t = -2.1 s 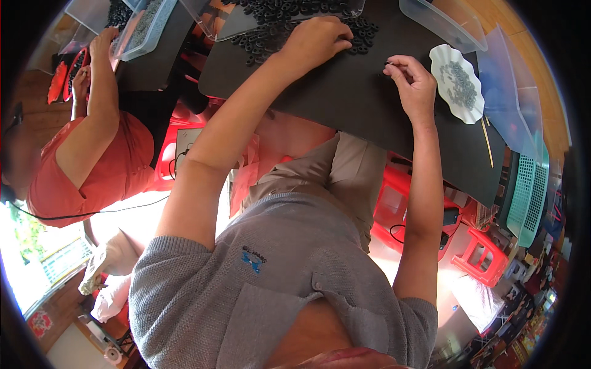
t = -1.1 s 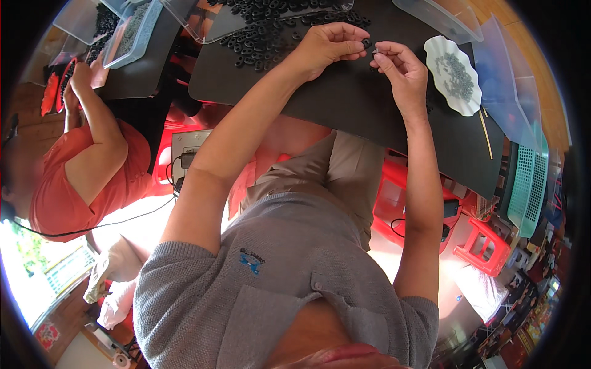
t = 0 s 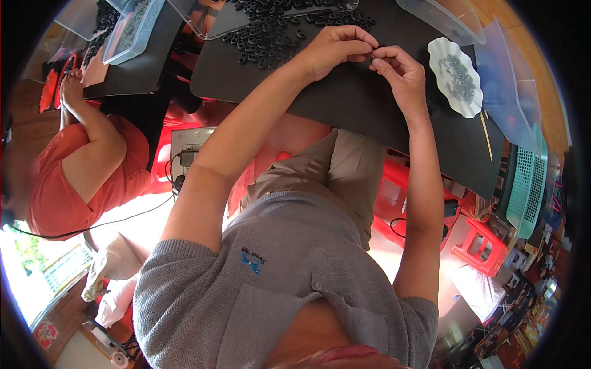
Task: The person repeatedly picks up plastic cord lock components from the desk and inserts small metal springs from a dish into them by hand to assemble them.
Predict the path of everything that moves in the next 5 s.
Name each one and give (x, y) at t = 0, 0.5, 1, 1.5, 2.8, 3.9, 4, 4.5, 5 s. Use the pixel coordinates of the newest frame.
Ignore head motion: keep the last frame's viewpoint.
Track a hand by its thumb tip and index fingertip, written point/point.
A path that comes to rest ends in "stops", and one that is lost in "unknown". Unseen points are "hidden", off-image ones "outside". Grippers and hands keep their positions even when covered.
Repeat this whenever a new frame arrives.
black oval cord lock body: (373, 51) (375, 45) (373, 50) (371, 45) (366, 64) stops
left hand: (368, 47)/(374, 44) (371, 45)/(373, 39) (368, 49)/(375, 44) (369, 47)/(372, 38) (360, 65)/(363, 58) (359, 67)/(361, 62) (359, 66)/(361, 60) (359, 66)/(362, 58) (360, 62)/(363, 55)
right hand: (375, 60)/(372, 54) (375, 62)/(373, 57) (379, 58)/(377, 51) (381, 57)/(382, 48) (368, 71)/(372, 58) (368, 70)/(372, 65) (369, 70)/(372, 63) (370, 69)/(372, 60) (370, 68)/(375, 58)

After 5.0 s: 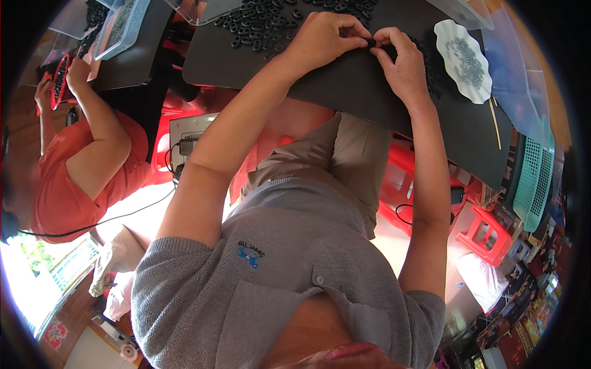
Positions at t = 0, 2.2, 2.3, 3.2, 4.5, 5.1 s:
black oval cord lock body: (371, 42) (367, 45) (367, 45) (385, 50) (389, 44) (391, 29)
small metal spring: hidden hidden hidden hidden (453, 55) (411, 27)
left hand: (363, 42)/(365, 34) (360, 46)/(361, 37) (360, 46)/(361, 37) (372, 47)/(374, 37) (384, 46)/(389, 41) (387, 31)/(390, 22)
right hand: (373, 48)/(378, 38) (372, 50)/(374, 42) (372, 50)/(374, 43) (508, 62)/(511, 56) (455, 57)/(456, 56) (418, 32)/(416, 25)

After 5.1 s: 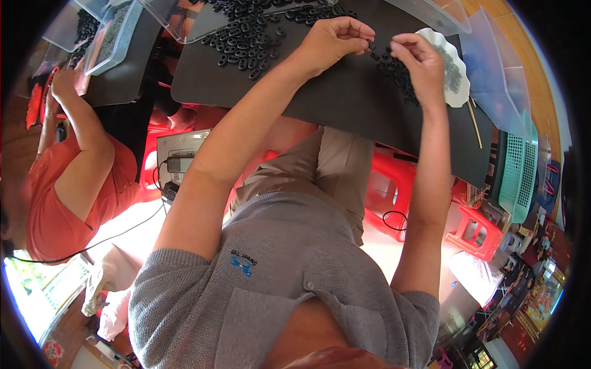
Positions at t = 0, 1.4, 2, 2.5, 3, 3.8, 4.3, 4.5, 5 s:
small metal spring: (391, 41) (375, 45) (374, 48) (373, 47) hidden hidden hidden hidden hidden
left hand: (368, 45)/(371, 37) (368, 47)/(367, 43) (368, 51)/(366, 46) (367, 51)/(364, 47) (364, 55)/(363, 49) (368, 48)/(366, 45) (367, 47)/(366, 45) (317, 38)/(321, 31) (339, 38)/(343, 31)
right hand: (397, 45)/(396, 38) (379, 48)/(378, 44) (376, 50)/(379, 47) (377, 49)/(378, 47) (374, 52)/(377, 49) (375, 45)/(373, 42) (374, 46)/(373, 47) (364, 51)/(365, 50) (376, 50)/(379, 48)

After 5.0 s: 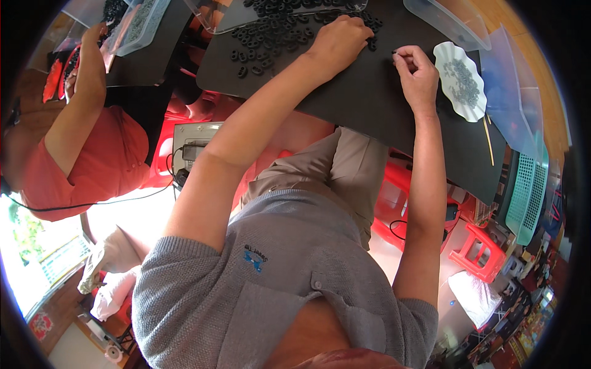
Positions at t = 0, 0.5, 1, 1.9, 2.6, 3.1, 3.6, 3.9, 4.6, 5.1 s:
small black cord lock plunger: (393, 53) (388, 51) (385, 51) (382, 50) (381, 51) (382, 52) (379, 59) stops
black oval cord lock body: (371, 40) (379, 43) (381, 45) (379, 41) (381, 46) (380, 50) (377, 58) stops
left hand: (362, 42)/(366, 36) (374, 42)/(379, 39) (377, 49)/(378, 37) (376, 45)/(378, 35) (375, 49)/(379, 40) (373, 51)/(376, 44) (372, 59)/(377, 52) stops
right hand: (397, 56)/(400, 55) (393, 52)/(392, 49) (389, 53)/(388, 52) (385, 53)/(387, 50) (381, 54)/(384, 53) (379, 56)/(384, 53) (377, 63)/(383, 57) stops

